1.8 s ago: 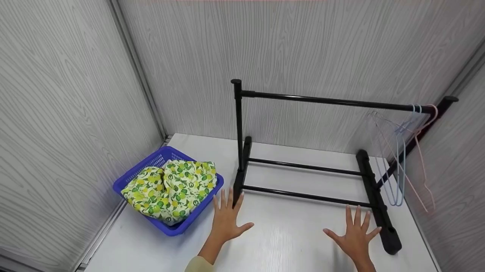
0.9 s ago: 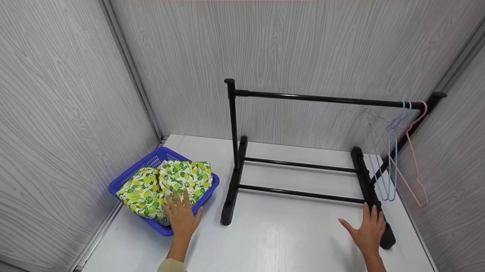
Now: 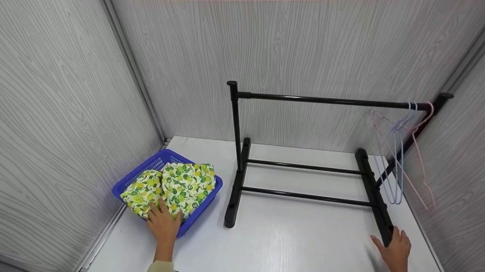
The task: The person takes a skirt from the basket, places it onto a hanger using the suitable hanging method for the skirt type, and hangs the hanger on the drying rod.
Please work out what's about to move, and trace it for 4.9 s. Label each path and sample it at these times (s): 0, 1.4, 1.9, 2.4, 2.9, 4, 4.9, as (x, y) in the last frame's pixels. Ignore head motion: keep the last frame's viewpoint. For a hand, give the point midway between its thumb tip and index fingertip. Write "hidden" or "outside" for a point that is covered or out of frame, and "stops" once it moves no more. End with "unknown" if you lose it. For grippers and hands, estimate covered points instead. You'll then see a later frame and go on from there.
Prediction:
green and yellow lemon-print skirt: (170, 190) (179, 187) (196, 178) (254, 181) (274, 201) (275, 209) (259, 208)
left hand: (168, 201) (177, 189) (198, 173) (229, 162) (250, 175) (261, 184) (284, 201)
right hand: (381, 229) (389, 233) (388, 233) (388, 234) (382, 230) (304, 202) (298, 189)

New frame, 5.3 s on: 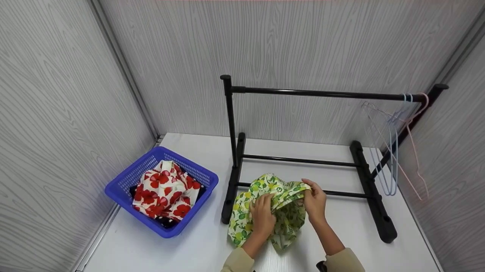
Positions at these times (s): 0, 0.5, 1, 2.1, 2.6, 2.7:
green and yellow lemon-print skirt: (271, 208) (279, 212) (285, 213) (285, 191) (293, 194) (293, 194)
left hand: (268, 198) (250, 207) (236, 192) (239, 148) (232, 146) unknown
right hand: (302, 180) (319, 176) (331, 169) (357, 149) (358, 152) unknown

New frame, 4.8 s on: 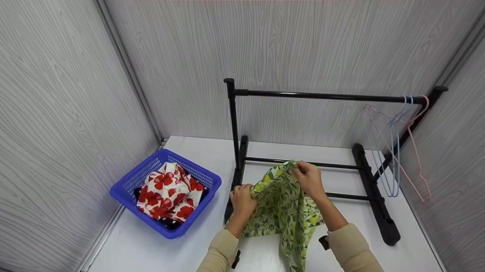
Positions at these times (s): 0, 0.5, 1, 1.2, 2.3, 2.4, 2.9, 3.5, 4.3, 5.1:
green and yellow lemon-print skirt: (285, 208) (293, 201) (296, 185) (293, 180) (281, 209) (280, 210) (284, 212) (277, 212) hidden (274, 211)
left hand: (251, 187) (239, 193) (227, 153) (228, 144) (235, 161) (232, 162) (243, 168) (311, 246) unknown
right hand: (288, 164) (308, 156) (343, 145) (355, 148) (327, 168) (324, 170) (315, 173) (314, 174) (348, 173) (392, 169)

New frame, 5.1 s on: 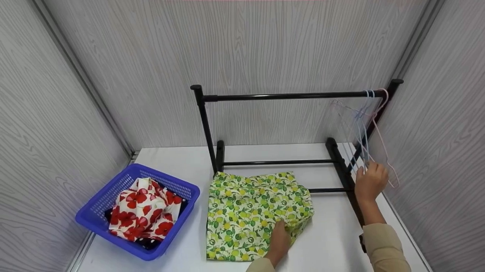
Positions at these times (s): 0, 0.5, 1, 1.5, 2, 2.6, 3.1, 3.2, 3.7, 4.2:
green and yellow lemon-print skirt: (256, 215) (256, 215) (255, 215) (255, 215) (253, 213) (248, 211) (246, 210) stops
light blue wire hanger: (358, 138) (349, 135) (338, 132) (335, 144) (324, 169) (323, 180) (322, 186) (320, 186) (306, 187) (296, 186)
left hand: (283, 223) (288, 228) (286, 223) (283, 226) (279, 207) (272, 200) (272, 197) (271, 194) (268, 186) (275, 193)
right hand: (362, 161) (356, 155) (347, 155) (341, 173) (333, 198) (332, 207) (330, 209) (329, 209) (314, 207) (299, 207)

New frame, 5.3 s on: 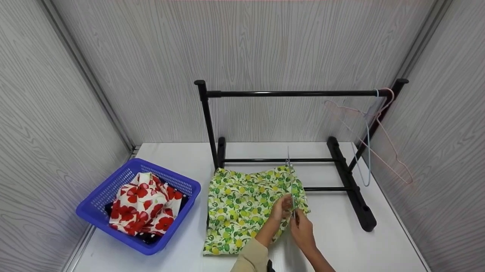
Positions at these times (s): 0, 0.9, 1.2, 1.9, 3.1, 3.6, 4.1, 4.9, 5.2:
green and yellow lemon-print skirt: hidden (253, 207) (253, 207) (258, 207) hidden hidden (268, 207) (273, 211) (272, 206)
light blue wire hanger: (291, 184) (283, 186) (279, 187) (267, 188) (253, 188) (254, 186) (270, 186) (279, 179) (279, 165)
right hand: (289, 208) (298, 210) (296, 205) (309, 209) unknown

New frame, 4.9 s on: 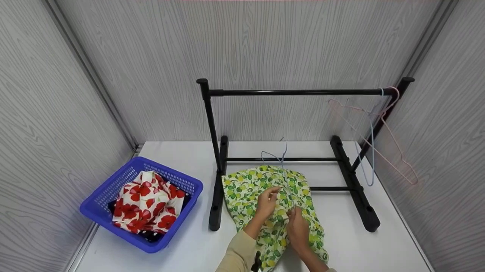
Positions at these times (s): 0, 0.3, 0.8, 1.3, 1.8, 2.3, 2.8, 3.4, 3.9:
green and yellow lemon-print skirt: (276, 210) (274, 206) (282, 211) (276, 212) (272, 208) (274, 207) (282, 206) (297, 191) (314, 175)
light blue wire hanger: (282, 178) (282, 164) (279, 161) (272, 162) (271, 167) (274, 170) (286, 166) (307, 150) (331, 137)
left hand: (275, 187) (267, 185) (247, 172) (227, 161) (211, 153) (219, 152) (213, 165) (214, 196) (214, 203)
right hand: (287, 207) (295, 199) (309, 190) (312, 190) (315, 199) (318, 199) (326, 197) (337, 187) (348, 174)

